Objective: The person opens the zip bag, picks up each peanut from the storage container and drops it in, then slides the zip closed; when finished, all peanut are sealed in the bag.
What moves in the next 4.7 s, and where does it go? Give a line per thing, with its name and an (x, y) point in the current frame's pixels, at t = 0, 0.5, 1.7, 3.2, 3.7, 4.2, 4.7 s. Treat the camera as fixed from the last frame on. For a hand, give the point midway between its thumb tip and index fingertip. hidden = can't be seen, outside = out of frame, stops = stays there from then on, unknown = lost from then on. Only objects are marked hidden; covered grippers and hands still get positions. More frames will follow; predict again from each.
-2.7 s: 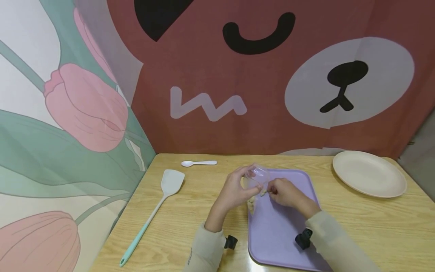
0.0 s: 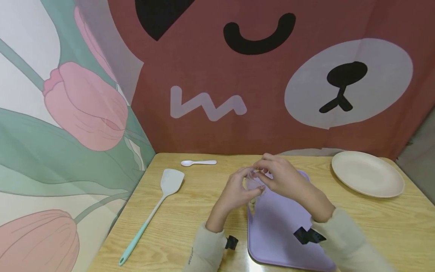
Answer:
peanut: (262, 193) (262, 193) (262, 193) hidden hidden hidden (272, 166)
right hand: (256, 173) (258, 173) (275, 172) (262, 192) (262, 193) (269, 188) (273, 169)

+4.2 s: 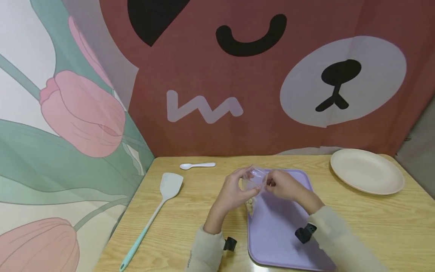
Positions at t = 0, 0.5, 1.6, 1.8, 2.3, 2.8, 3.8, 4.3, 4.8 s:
clear zip bag: (254, 188) (254, 188) (252, 188) (252, 188) (253, 190) (258, 189) (270, 189) (277, 189) (270, 186)
peanut: hidden (269, 167) (256, 166) (254, 168) hidden hidden hidden hidden hidden
right hand: (267, 188) (270, 169) (259, 167) (257, 170) (255, 175) (265, 189) (285, 177) stops

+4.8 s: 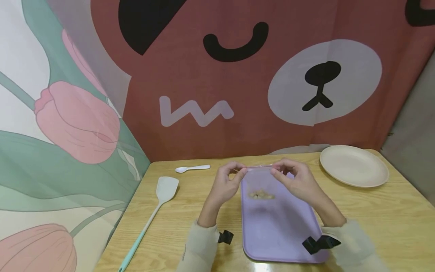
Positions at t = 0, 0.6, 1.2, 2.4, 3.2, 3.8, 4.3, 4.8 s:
clear zip bag: (260, 184) (265, 184) (264, 187) (264, 188) (257, 191) (218, 200) (216, 213) (218, 205)
left hand: (249, 171) (259, 171) (263, 173) (256, 178) (254, 178) (213, 189) (208, 195) (214, 186)
right hand: (274, 172) (272, 170) (264, 174) (277, 179) (270, 182) (253, 196) (232, 197) (235, 188)

